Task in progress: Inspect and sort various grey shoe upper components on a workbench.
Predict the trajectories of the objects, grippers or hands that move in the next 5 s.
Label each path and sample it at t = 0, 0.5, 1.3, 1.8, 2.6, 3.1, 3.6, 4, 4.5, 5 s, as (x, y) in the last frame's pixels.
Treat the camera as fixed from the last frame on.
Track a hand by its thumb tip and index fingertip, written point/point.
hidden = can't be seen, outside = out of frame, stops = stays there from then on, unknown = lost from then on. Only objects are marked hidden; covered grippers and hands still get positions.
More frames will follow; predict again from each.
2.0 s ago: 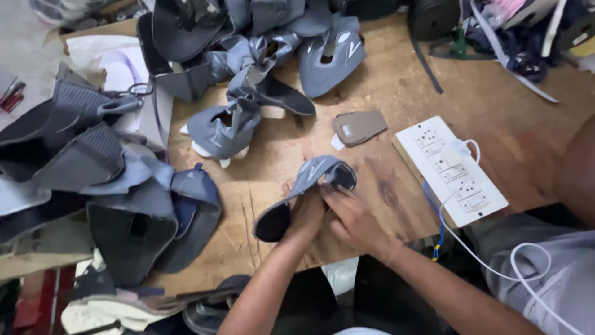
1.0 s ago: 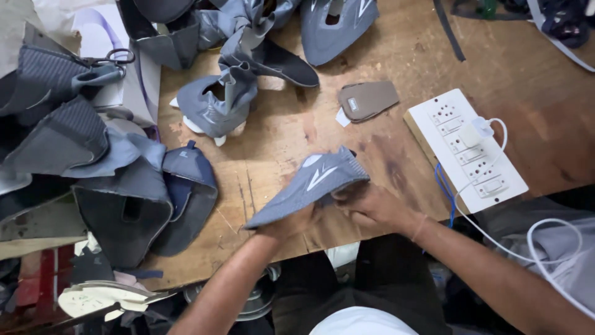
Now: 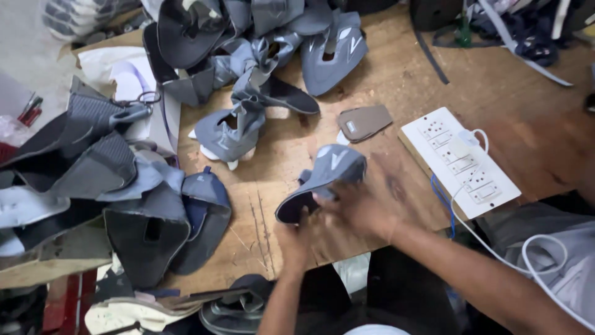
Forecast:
grey shoe upper with white logo: (323, 179) (363, 211) (338, 270) hidden hidden hidden hidden hidden hidden hidden
grey shoe upper with white logo: (274, 93) (274, 93) (274, 93) (274, 93) (336, 177) (376, 231) (371, 226) (365, 214) (368, 215) (320, 179)
left hand: (306, 210)/(303, 200) (389, 246)/(383, 221) (300, 259)/(300, 240) unknown
right hand: (334, 224)/(321, 197) (340, 227)/(338, 197) (340, 259)/(335, 245) (304, 150)/(298, 123) (414, 191)/(404, 171) (338, 227)/(341, 191) (346, 231)/(332, 207) (344, 228)/(332, 207) (347, 226)/(335, 203) (332, 211)/(326, 193)

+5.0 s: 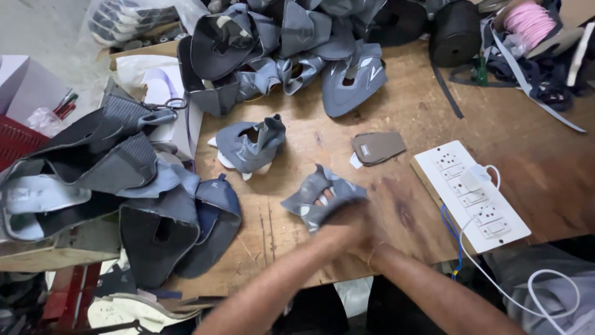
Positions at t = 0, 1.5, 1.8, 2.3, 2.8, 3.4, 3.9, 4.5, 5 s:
grey shoe upper with white logo: (324, 200) (304, 193) (299, 201) (306, 196) (309, 191) (315, 190) (319, 194) (325, 206) (328, 193)
left hand: (372, 212)/(353, 197) (325, 201)/(319, 207) (313, 227)/(310, 221) (323, 229)/(320, 224) (326, 199)/(317, 205) (328, 198)/(322, 199) (331, 204)/(328, 202) (331, 211)/(335, 207) (339, 236)/(339, 234)
right hand: (333, 232)/(329, 214) (318, 234)/(321, 216) (318, 232)/(320, 216) (319, 237)/(323, 219) (319, 235)/(323, 212) (333, 235)/(334, 221) (318, 246)/(329, 218) (328, 237)/(333, 213) (330, 204)/(341, 191)

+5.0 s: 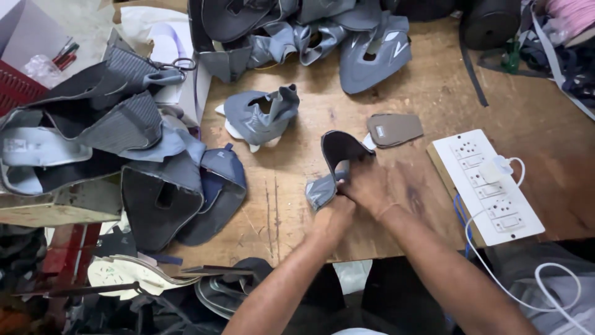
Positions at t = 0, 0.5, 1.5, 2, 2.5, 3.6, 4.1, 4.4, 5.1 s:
grey shoe upper with white logo: (338, 167) (341, 206) (349, 208) (344, 203) (341, 205) (343, 205) (311, 174) (311, 174) (335, 187)
grey shoe upper with black lining: hidden hidden hidden hidden hidden hidden (370, 162) (349, 126) (370, 102)
left hand: (345, 212)/(345, 210) (348, 214)/(345, 199) (348, 227)/(352, 198) (363, 233)/(351, 206) (349, 235)/(338, 209) (354, 233)/(345, 191) (329, 167)/(329, 153) (344, 169)/(338, 168) (355, 214)/(337, 180)
right hand: (340, 179)/(353, 167) (371, 218)/(374, 206) (365, 218)/(359, 189) (376, 214)/(376, 184) (349, 253)/(347, 240) (369, 228)/(370, 200) (379, 167)/(381, 156) (375, 131)/(377, 138) (379, 231)/(387, 224)

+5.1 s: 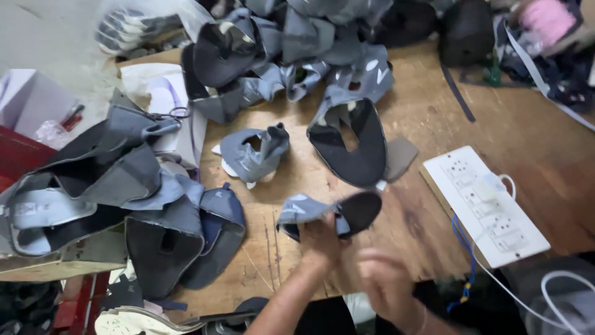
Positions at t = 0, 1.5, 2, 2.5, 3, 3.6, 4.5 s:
grey shoe upper with white logo: (327, 214) (326, 205) (326, 206) (327, 207) (324, 203) (341, 191) (337, 202)
left hand: (347, 241)/(327, 209) (314, 214)/(311, 206) (314, 211)/(311, 205) (316, 215)/(316, 207) (315, 213)/(317, 207) (335, 239)/(334, 242) (334, 237)/(332, 226)
right hand: (362, 263)/(369, 255) (326, 241)/(320, 226) (331, 240)/(321, 218) (332, 244)/(320, 225) (329, 230)/(323, 218) (340, 202)/(329, 194) (337, 232)/(331, 213)

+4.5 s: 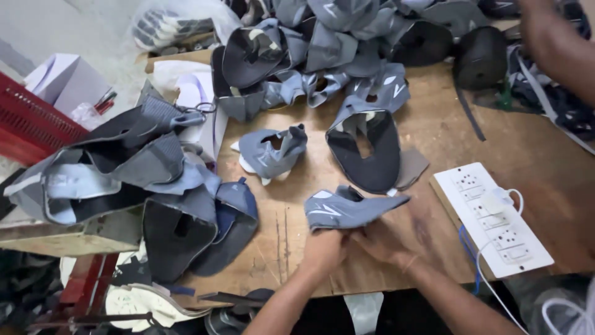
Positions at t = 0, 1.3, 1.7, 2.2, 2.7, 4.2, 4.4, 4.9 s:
grey shoe upper with white logo: (351, 209) (321, 213) (327, 209) (332, 216) (337, 207) (325, 222) (328, 223) (350, 210)
left hand: (348, 240)/(347, 230) (337, 225)/(337, 217) (336, 212)/(338, 205) (343, 220)/(346, 203) (347, 205)/(345, 195) (337, 235)/(334, 212) (337, 234)/(335, 214) (348, 268)/(328, 251)
right hand: (351, 236)/(346, 218) (342, 230)/(345, 217) (354, 215)/(358, 215) (351, 221)/(356, 211) (360, 218)/(357, 209) (353, 241)/(343, 230) (344, 234)/(340, 225) (364, 221)/(359, 211)

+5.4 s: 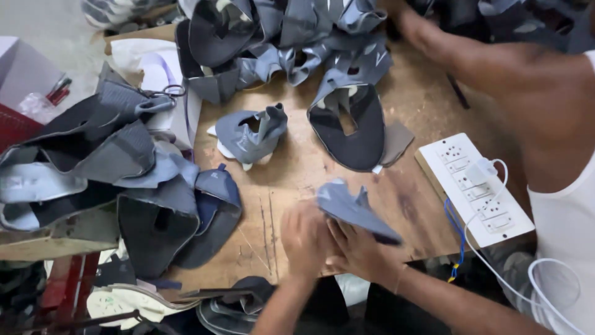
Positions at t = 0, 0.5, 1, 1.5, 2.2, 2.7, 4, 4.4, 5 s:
grey shoe upper with white logo: (353, 210) (337, 226) (330, 227) (332, 203) (331, 217) outside hidden hidden hidden
grey shoe upper with black lining: (347, 121) (347, 121) (347, 121) (347, 121) (347, 121) (347, 121) (326, 135) (332, 195) (308, 209)
left hand: (321, 224)/(321, 215) (337, 240)/(340, 227) (329, 254)/(324, 229) (295, 212)/(296, 198) (296, 234)/(298, 215) outside (336, 313)/(327, 296) (304, 197)/(292, 164) (285, 225)/(280, 219)
right hand: (332, 258)/(329, 226) (333, 230)/(330, 210) (321, 220)/(318, 203) (324, 253)/(318, 226) (311, 275)/(308, 237) (384, 312)/(356, 292) (358, 139)/(371, 117) (328, 191)/(315, 182) (362, 243)/(358, 232)

